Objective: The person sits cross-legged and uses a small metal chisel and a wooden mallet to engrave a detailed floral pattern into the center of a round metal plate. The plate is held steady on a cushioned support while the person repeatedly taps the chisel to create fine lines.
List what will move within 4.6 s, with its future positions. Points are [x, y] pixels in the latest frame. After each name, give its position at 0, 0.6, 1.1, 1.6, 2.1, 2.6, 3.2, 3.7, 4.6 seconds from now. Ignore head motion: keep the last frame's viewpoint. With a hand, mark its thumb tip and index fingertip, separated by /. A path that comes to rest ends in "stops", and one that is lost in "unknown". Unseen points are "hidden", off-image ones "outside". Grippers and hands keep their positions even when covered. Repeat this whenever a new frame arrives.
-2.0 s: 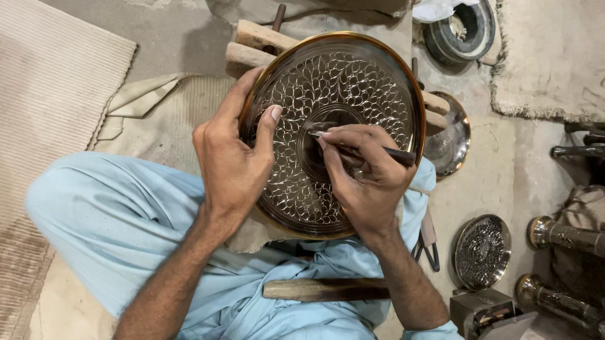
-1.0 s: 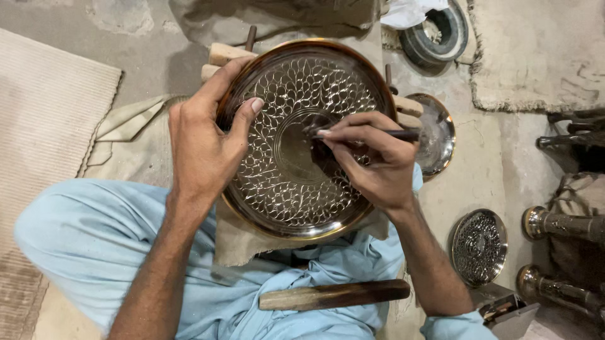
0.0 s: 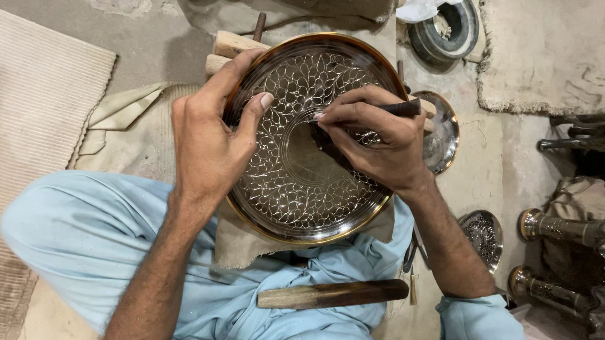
small dark metal chisel: [367, 114] [368, 115] [369, 119] [369, 125] [367, 126] [367, 137] [367, 145] [365, 155] [361, 173]
right hand: [326, 126]/[325, 119] [327, 127]/[326, 119] [328, 127]/[327, 122] [329, 129]/[328, 124] [328, 128]/[329, 122] [329, 137]/[331, 129] [332, 145]/[333, 136] [330, 149]/[332, 142] [326, 167]/[327, 157]

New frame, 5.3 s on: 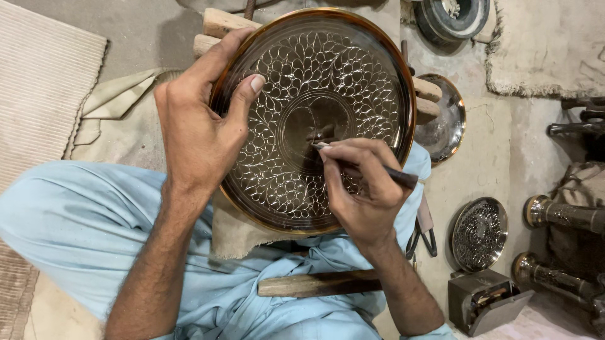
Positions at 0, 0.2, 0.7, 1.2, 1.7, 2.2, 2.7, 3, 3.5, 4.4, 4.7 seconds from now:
small dark metal chisel: [365, 163] [361, 171] [359, 173] [386, 132] [368, 116] [366, 116] [363, 120] [366, 118] [370, 114] [373, 109] [390, 97]
right hand: [329, 160]/[329, 151] [324, 166]/[323, 158] [321, 170]/[320, 163] [344, 127]/[347, 121] [327, 114]/[329, 104] [328, 108]/[328, 99] [324, 114]/[323, 107] [328, 114]/[329, 107] [328, 118]/[328, 111] [331, 120]/[332, 111] [357, 110]/[353, 107]

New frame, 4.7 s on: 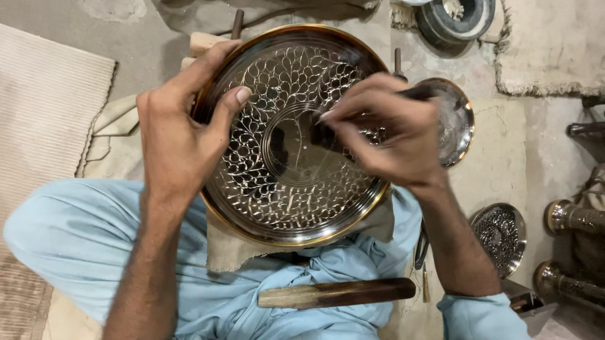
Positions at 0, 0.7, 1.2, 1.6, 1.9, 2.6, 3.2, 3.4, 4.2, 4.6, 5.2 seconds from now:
small dark metal chisel: [375, 105] [356, 120] [355, 118] [355, 118] [355, 117] [358, 127] [358, 126] [359, 134] [365, 144] [368, 153] [369, 162]
left hand: [245, 89]/[235, 40] [255, 75]/[246, 24] [256, 72]/[246, 23] [254, 74]/[246, 23] [253, 75]/[246, 25] [251, 76]/[245, 26] [251, 76]/[245, 27] [252, 76]/[247, 27] [248, 80]/[245, 31] [248, 79]/[245, 33] [245, 80]/[244, 28]
right hand: [344, 118]/[340, 116] [316, 126]/[314, 117] [318, 124]/[316, 116] [314, 123]/[312, 117] [318, 130]/[316, 126] [322, 140]/[318, 138] [320, 140]/[319, 132] [322, 146]/[320, 142] [329, 153]/[325, 148] [329, 159]/[329, 152] [331, 164]/[331, 157]

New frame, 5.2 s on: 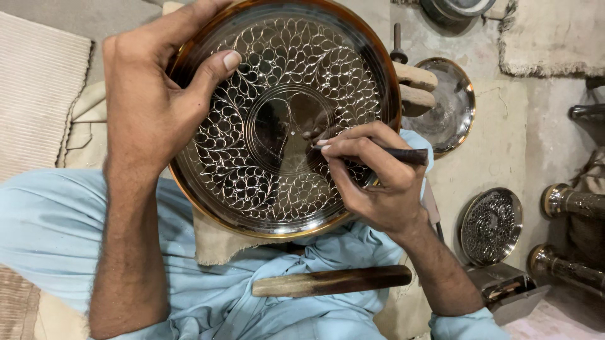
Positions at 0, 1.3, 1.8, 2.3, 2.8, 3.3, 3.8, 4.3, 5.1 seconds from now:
small dark metal chisel: [370, 152] [355, 113] [353, 116] [356, 111] [355, 111] [357, 114] [357, 114] [360, 120] [371, 143]
right hand: [328, 154]/[328, 148] [312, 111]/[312, 103] [309, 117]/[307, 108] [314, 113]/[312, 106] [312, 118]/[311, 111] [315, 129]/[312, 123] [312, 124]/[311, 118] [317, 130]/[316, 124] [329, 152]/[328, 145]

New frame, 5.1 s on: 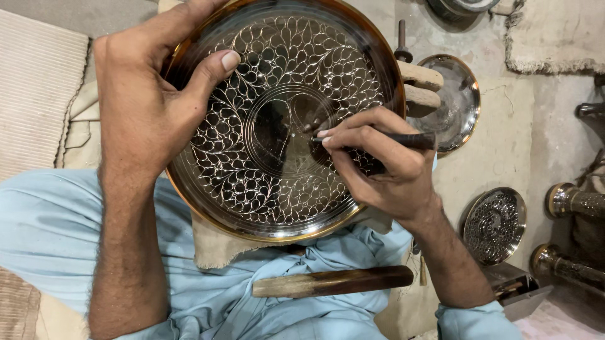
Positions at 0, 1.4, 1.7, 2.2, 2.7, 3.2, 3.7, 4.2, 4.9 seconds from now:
round engraved metal plate with a gold rim: [285, 116] [269, 120] stops
small dark metal chisel: [373, 141] [355, 71] [356, 72] [355, 73] [363, 80] [365, 83] [369, 89] [374, 97] [376, 106]
left hand: [229, 62]/[220, 4] [246, 43]/outside [250, 44]/outside [241, 46]/outside [240, 45]/outside [239, 45]/outside [233, 43]/outside [226, 45]/outside [220, 45]/outside
right hand: [330, 149]/[330, 143] [314, 105]/[310, 98] [314, 106]/[309, 97] [315, 105]/[311, 97] [320, 109]/[317, 100] [318, 105]/[316, 99] [321, 106]/[322, 101] [331, 108]/[329, 106] [329, 112]/[329, 105]

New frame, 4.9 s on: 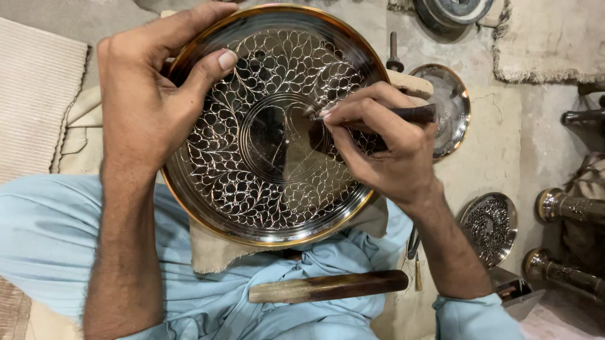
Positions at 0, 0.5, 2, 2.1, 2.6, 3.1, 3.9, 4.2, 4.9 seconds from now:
round engraved metal plate with a gold rim: [275, 125] [278, 124] [284, 121] [284, 121] [287, 118] [286, 118] [286, 116] [284, 118] [281, 120]
small dark metal chisel: [374, 115] [377, 113] [383, 134] [383, 134] [384, 141] [380, 148] [379, 151] [376, 153] [382, 133]
left hand: [225, 57]/[227, 9] [223, 60]/[223, 13] [219, 73]/[208, 34] [219, 73]/[208, 32] [222, 73]/[210, 34] [219, 75]/[208, 37] [220, 71]/[208, 32] [216, 72]/[209, 26] [214, 75]/[205, 28]
right hand: [329, 120]/[330, 114] [334, 120]/[336, 115] [344, 133]/[346, 124] [343, 129]/[346, 122] [345, 133]/[349, 126] [343, 140]/[345, 133] [340, 140]/[346, 132] [338, 147]/[341, 139] [342, 135]/[343, 129]

